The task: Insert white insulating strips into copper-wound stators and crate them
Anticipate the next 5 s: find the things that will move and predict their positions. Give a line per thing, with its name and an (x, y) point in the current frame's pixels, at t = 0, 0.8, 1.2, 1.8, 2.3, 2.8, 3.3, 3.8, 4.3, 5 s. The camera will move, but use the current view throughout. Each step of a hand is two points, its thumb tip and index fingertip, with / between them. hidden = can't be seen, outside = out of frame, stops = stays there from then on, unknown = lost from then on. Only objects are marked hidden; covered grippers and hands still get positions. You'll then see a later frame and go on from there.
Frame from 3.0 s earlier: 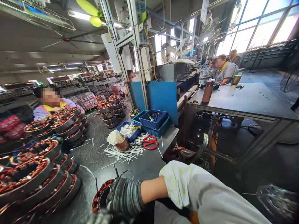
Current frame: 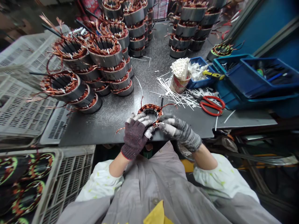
copper-wound stator: (150, 116) (156, 121) (152, 122) (148, 121) (144, 118) (145, 118) (144, 117) (144, 118) (142, 117) (140, 120)
thin white strip: (156, 125) (179, 129) (162, 103) (165, 102) (158, 102) (159, 101) (159, 101) (159, 101) (160, 101) (152, 91)
thin white strip: hidden hidden hidden hidden (161, 128) (154, 127) (154, 129) (161, 123) (164, 116) (167, 107)
left hand: (153, 127)/(154, 121) (152, 136)/(153, 129) (151, 136)/(156, 132) (149, 134)/(154, 129) (147, 130)/(150, 123) (148, 124)/(147, 118) (152, 130)/(155, 124) (153, 127)/(153, 121) (150, 129)/(149, 124) (139, 133)/(144, 129)
right hand: (160, 125)/(157, 127) (163, 130)/(159, 127) (157, 121)/(155, 123) (183, 72)/(181, 71) (177, 152)/(168, 150) (158, 129)/(155, 127) (154, 127)/(152, 125) (170, 116)/(165, 115) (148, 118)/(145, 116) (150, 124)/(146, 120)

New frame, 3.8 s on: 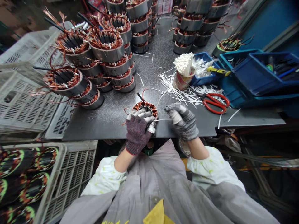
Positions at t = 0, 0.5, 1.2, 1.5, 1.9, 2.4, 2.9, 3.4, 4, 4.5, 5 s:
thin white strip: (161, 98) (162, 97) (154, 87) (141, 86) (139, 85) (141, 84) stops
thin white strip: (163, 119) (165, 113) (169, 104) (160, 97) (159, 95) (157, 94) (158, 93) (159, 94) (157, 96) stops
thin white strip: hidden hidden hidden hidden hidden (157, 126) (156, 128) (147, 116) (149, 121) (151, 123) (151, 123)
left hand: (154, 123)/(154, 118) (151, 125)/(150, 121) (139, 130)/(145, 126) (144, 129)/(147, 124) (145, 127)/(147, 123) (144, 125)/(147, 119) (144, 125)/(147, 119) (144, 121)/(143, 113) (147, 123)/(148, 117) stops
right hand: (171, 112)/(166, 111) (150, 114)/(146, 113) (151, 120)/(147, 117) (188, 73)/(186, 74) (192, 62)/(189, 63) (171, 142)/(165, 145) (166, 147)/(160, 147) (153, 128)/(148, 126) (152, 123)/(153, 124) (155, 121)/(155, 122) (151, 123)/(149, 123)

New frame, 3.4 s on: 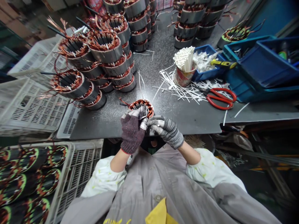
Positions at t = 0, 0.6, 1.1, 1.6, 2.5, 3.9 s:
thin white strip: (140, 83) (139, 83) (140, 82) (140, 82) (143, 82) (161, 93)
thin white strip: (157, 91) (156, 94) (156, 94) (156, 94) (158, 94) (171, 109)
thin white strip: (146, 114) (149, 119) (151, 121) (151, 121) (150, 122) (144, 109)
left hand: (144, 119)/(143, 111) (147, 121)/(148, 116) (146, 121)/(147, 116) (148, 123)/(150, 117) (145, 124)/(147, 120) (145, 121)/(143, 114)
right hand: (152, 126)/(148, 124) (151, 121)/(153, 121) (154, 119)/(155, 120) (150, 121)/(150, 121) (154, 122)/(154, 127) unknown

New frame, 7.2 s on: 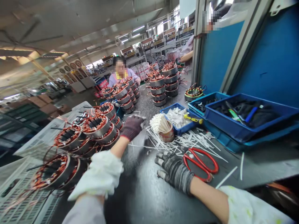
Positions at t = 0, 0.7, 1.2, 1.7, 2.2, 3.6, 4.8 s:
copper-wound stator: (156, 80) (156, 82) (138, 98) (122, 129) (120, 118) (128, 223) (136, 208)
stack of copper-wound stators: (159, 96) (158, 98) (143, 115) (134, 135) stops
left hand: (142, 124)/(144, 120) (151, 98)/(151, 98) (140, 119)/(136, 118) (130, 128)/(135, 120) (130, 116)/(128, 117) (134, 213)/(135, 191) outside
right hand: (157, 173)/(154, 162) (161, 176)/(153, 165) (161, 169)/(156, 162) (161, 169)/(157, 163) (161, 165)/(158, 162) (164, 195)/(163, 174) (147, 218)/(147, 206)

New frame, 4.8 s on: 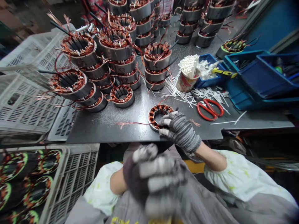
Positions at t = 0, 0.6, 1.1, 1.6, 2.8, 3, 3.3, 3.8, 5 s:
thin white strip: hidden hidden hidden hidden (188, 112) (182, 122) (170, 135) (163, 125) (165, 126)
left hand: (160, 156)/(164, 146) (162, 130)/(165, 125) (160, 131)/(165, 125) (154, 129)/(161, 123) (157, 128)/(162, 121) (158, 128)/(161, 122) (158, 128)/(160, 122) (159, 124)/(158, 116) (162, 129)/(167, 119)
right hand: (159, 129)/(158, 124) (158, 116)/(164, 102) (164, 108)/(159, 107) (192, 72)/(190, 70) (197, 126)/(192, 123) (197, 151)/(186, 149) (184, 155)/(176, 155) (168, 128)/(168, 126) (167, 127)/(167, 128)

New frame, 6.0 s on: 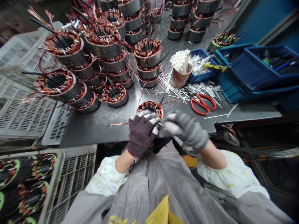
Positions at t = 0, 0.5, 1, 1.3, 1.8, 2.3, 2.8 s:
copper-wound stator: (150, 113) (155, 117) (154, 118) (150, 117) stops
thin white strip: (159, 127) (160, 128) (162, 117) (166, 97) stops
thin white strip: hidden hidden hidden hidden hidden (164, 125) (157, 124)
left hand: (157, 126)/(160, 118) (156, 131)/(158, 126) (151, 130)/(153, 127) (152, 130)/(156, 127) (150, 130)/(156, 125) (150, 128)/(155, 122) (152, 122)/(152, 117)

